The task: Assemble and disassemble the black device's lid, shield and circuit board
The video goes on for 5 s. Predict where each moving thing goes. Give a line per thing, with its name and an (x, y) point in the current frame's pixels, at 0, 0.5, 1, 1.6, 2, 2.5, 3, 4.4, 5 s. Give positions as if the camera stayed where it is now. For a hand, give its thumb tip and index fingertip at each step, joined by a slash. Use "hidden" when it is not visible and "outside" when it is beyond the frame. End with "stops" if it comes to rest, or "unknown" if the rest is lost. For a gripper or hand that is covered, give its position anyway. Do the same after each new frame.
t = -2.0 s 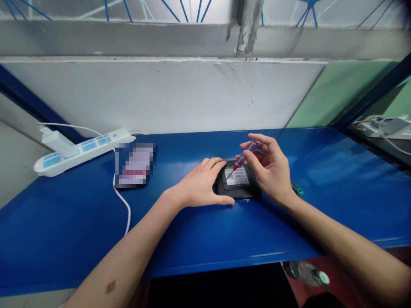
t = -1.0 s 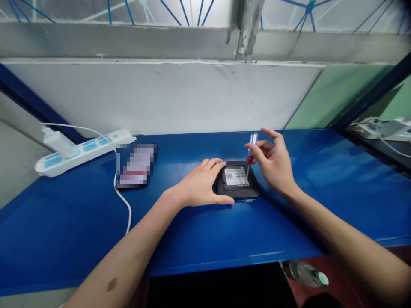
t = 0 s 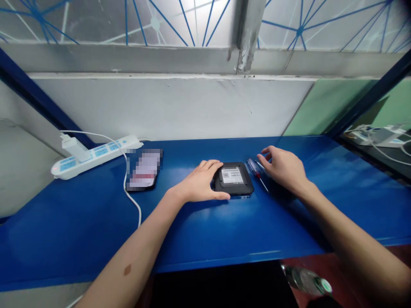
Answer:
screwdriver with green and black handle: (291, 190) (291, 190) (283, 154) (277, 174) (280, 173) (281, 171) (280, 170) (281, 189) (273, 189)
right hand: (260, 155)/(263, 155) (284, 190)/(292, 179) (291, 166)/(291, 161) (295, 171)/(292, 166) (299, 170)/(297, 164) (297, 165)/(296, 159) (298, 162)/(296, 156) (300, 196)/(309, 193) (288, 201)/(283, 190)

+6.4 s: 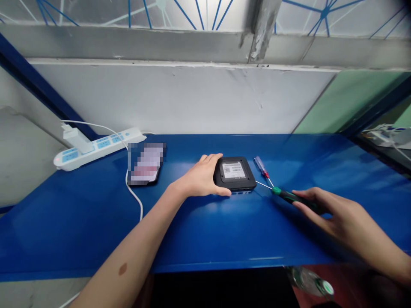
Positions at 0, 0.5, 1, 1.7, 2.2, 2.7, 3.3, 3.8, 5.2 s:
screwdriver with green and black handle: (282, 193) (280, 190) (285, 194) (300, 174) (274, 157) stops
right hand: (295, 206)/(293, 198) (295, 203)/(292, 197) (302, 208)/(299, 198) (306, 183)/(316, 182) (280, 164)/(287, 160) (236, 162)/(242, 160) (230, 152)/(243, 156) (226, 149)/(239, 163) (241, 202)/(236, 155)

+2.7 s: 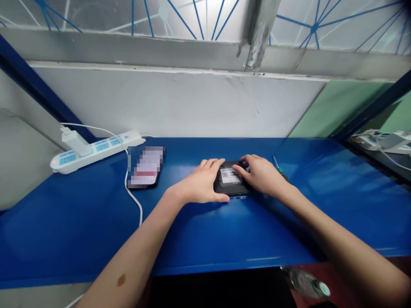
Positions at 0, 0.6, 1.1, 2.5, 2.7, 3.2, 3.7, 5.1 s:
black device lid with label and metal shield: (232, 177) (233, 178) (233, 177) (234, 179) (234, 179) (234, 179) (236, 175) (244, 164)
black device case with green circuit board: (236, 196) (237, 197) (236, 196) (235, 197) (236, 197) (236, 195) (240, 194) (189, 179)
left hand: (229, 201)/(228, 162) (231, 201)/(227, 160) (230, 203)/(227, 161) (230, 206)/(229, 159) (230, 206)/(231, 159) (233, 211)/(231, 162) (232, 200)/(229, 156) (184, 201)/(186, 158)
right hand: (235, 165)/(240, 163) (228, 155)/(241, 159) (224, 152)/(237, 166) (239, 204)/(234, 158) (239, 203)/(233, 158) (239, 203)/(231, 158) (240, 200)/(235, 151) (246, 183)/(248, 143)

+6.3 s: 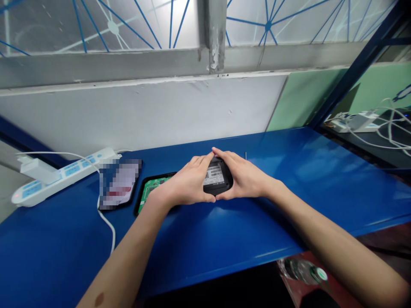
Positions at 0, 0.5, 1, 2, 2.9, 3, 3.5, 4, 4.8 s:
black device lid with label and metal shield: (216, 175) (211, 169) (213, 168) (213, 165) (212, 167) (212, 167) (210, 174) (206, 176) (218, 202)
left hand: (215, 199)/(218, 153) (218, 193)/(220, 147) (223, 194)/(214, 146) (210, 183)/(206, 146) (209, 183)/(205, 152) (210, 183)/(205, 153) (206, 195)/(203, 152) (206, 199)/(196, 154) (220, 232)/(207, 181)
right hand: (218, 201)/(212, 148) (218, 200)/(223, 136) (215, 200)/(217, 143) (215, 189)/(220, 144) (216, 186)/(221, 146) (216, 186)/(221, 146) (219, 197)/(213, 148) (230, 150)/(232, 138) (231, 160)/(234, 155)

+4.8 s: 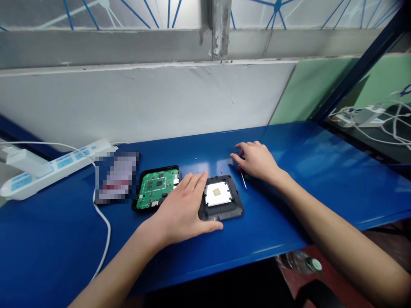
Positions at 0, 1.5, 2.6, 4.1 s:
small screwdriver with clear and red handle: (241, 172) (240, 169) (225, 159) (226, 163)
right hand: (233, 154)/(236, 149) (231, 159)/(235, 153) (227, 157)/(226, 138) (224, 158)/(228, 146)

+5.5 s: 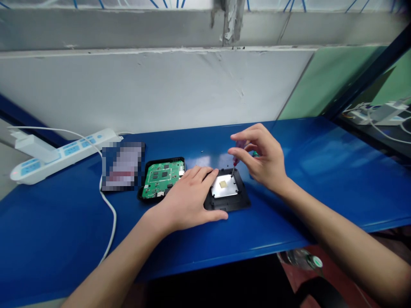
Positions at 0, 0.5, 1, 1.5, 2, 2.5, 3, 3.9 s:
right hand: (229, 152)/(232, 141) (233, 148)/(232, 141) (240, 144)/(233, 137) (232, 148)/(233, 139) (229, 152)/(231, 141) (240, 144)/(234, 136) (239, 144)/(231, 132) (229, 153)/(228, 142)

